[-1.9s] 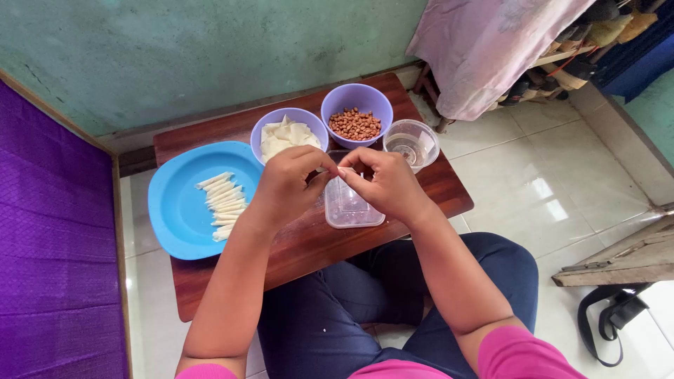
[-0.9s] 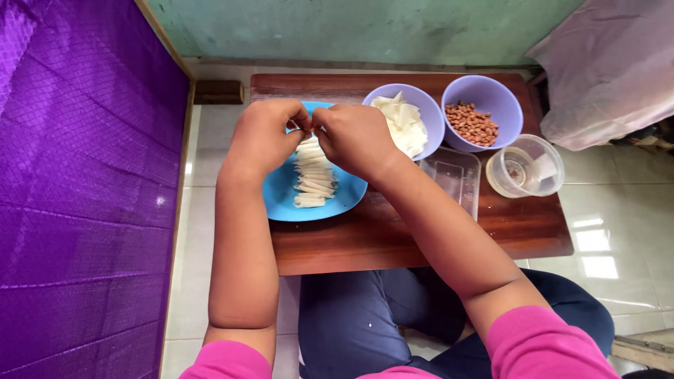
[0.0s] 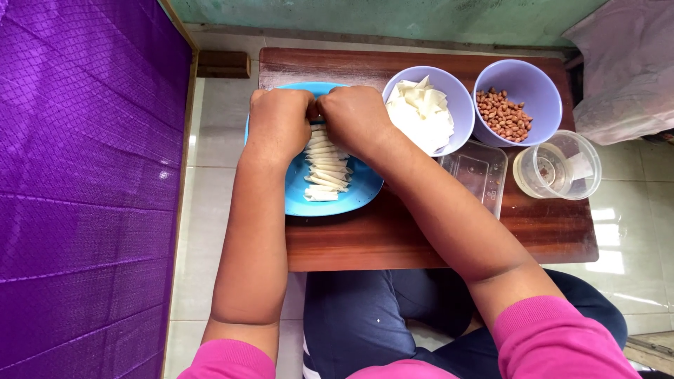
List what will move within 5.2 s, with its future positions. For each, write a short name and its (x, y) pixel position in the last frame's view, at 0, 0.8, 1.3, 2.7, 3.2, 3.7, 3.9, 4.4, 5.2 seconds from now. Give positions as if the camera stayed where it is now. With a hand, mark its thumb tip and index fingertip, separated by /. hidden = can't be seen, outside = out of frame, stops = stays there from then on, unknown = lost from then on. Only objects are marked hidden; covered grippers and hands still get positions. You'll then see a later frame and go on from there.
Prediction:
left hand: (301, 122)/(310, 118) (302, 121)/(311, 129) (306, 121)/(312, 120) (452, 185)/(464, 160) (487, 280)/(513, 219) (479, 245)/(487, 191) (477, 242)/(486, 191) (473, 240)/(477, 193) (466, 258)/(479, 205)
right hand: (335, 111)/(332, 117) (345, 121)/(346, 124) (344, 123)/(344, 125) (439, 238)/(481, 192) (452, 249)/(500, 192) (453, 245)/(493, 181) (454, 242)/(495, 179) (456, 240)/(503, 183) (469, 235)/(512, 185)

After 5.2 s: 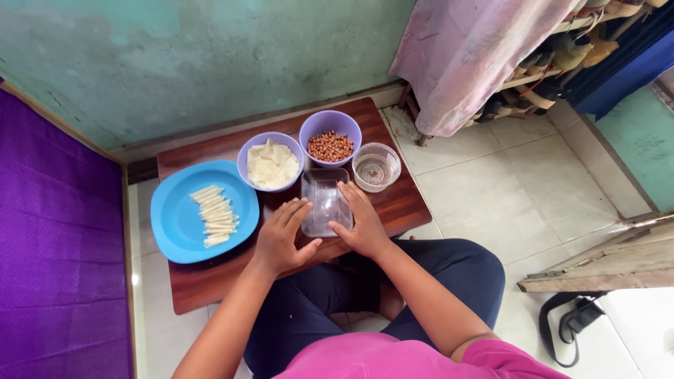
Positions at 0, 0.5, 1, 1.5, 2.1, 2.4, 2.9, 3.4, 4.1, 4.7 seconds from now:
left hand: (322, 240)/(312, 204) (322, 238)/(313, 206) (319, 232)/(310, 210) (298, 227)/(297, 218) (277, 174)/(276, 168) (273, 176)/(273, 165) (267, 177)/(268, 162) (266, 177)/(267, 162) (266, 177)/(267, 162) (265, 159)/(264, 152)
right hand: (328, 226)/(339, 185) (328, 227)/(334, 189) (330, 225)/(334, 194) (329, 214)/(328, 196) (291, 169)/(280, 149) (285, 172)/(266, 145) (283, 167)/(259, 141) (283, 169)/(257, 140) (279, 170)/(258, 141) (268, 151)/(264, 129)

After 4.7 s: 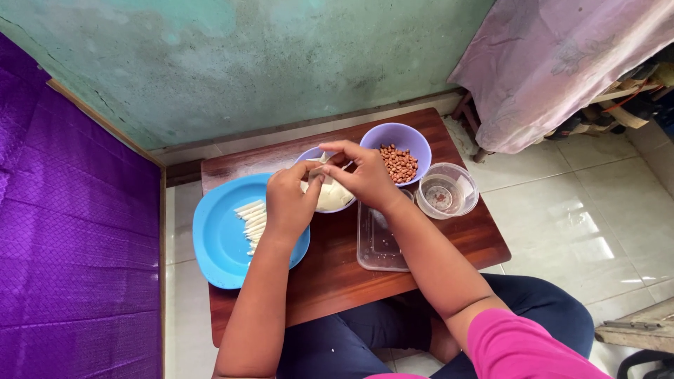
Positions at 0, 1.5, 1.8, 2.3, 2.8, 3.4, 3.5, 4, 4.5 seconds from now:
thin white square pastry wrapper: (318, 173) (390, 212) (398, 212) (406, 213) (430, 234) (427, 231) stops
left hand: (320, 179)/(320, 171) (389, 213)/(392, 211) (393, 214)/(398, 214) (389, 225)/(404, 219) (436, 245)/(438, 239) (427, 239)/(430, 236) (420, 236)/(425, 234) (431, 234)/(433, 230) (433, 232)/(437, 222)
right hand: (325, 170)/(321, 147) (397, 210)/(397, 205) (402, 216)/(401, 212) (408, 221)/(406, 221) (424, 251)/(424, 247) (428, 241)/(430, 234) (428, 237)/(428, 230) (426, 234)/(426, 223) (424, 233)/(420, 218)

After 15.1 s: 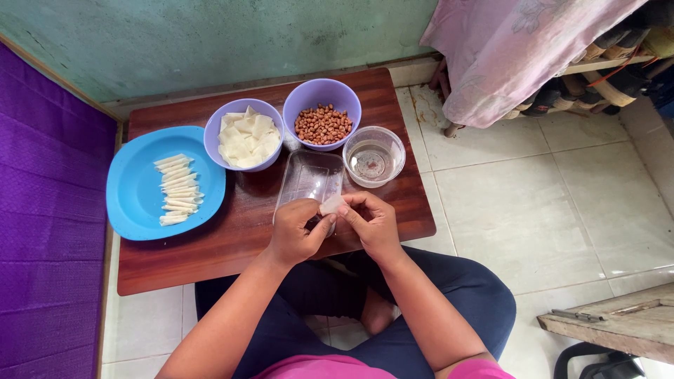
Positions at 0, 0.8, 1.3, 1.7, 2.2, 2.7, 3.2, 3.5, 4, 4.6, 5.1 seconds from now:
thin white square pastry wrapper: (332, 205) (331, 206) (335, 212) (334, 210) (334, 206) (334, 205) (330, 205) (329, 204) (324, 200) (316, 203) (311, 191)
left hand: (337, 213)/(324, 221) (335, 214)/(319, 225) (328, 208)/(332, 203) (320, 210)/(333, 201) (330, 202)/(332, 198) (330, 204)/(329, 202) (333, 209)/(330, 201) (326, 206)/(326, 201) (326, 202)/(320, 207) (309, 200)/(319, 196) (303, 189)/(307, 182)
right hand: (335, 209)/(336, 205) (340, 209)/(341, 204) (344, 207)/(341, 202) (348, 207)/(339, 203) (335, 214)/(337, 197) (336, 213)/(335, 198) (336, 212)/(337, 203) (334, 214)/(335, 203) (331, 216)/(330, 203) (314, 230)/(313, 203) (313, 231)/(314, 200)

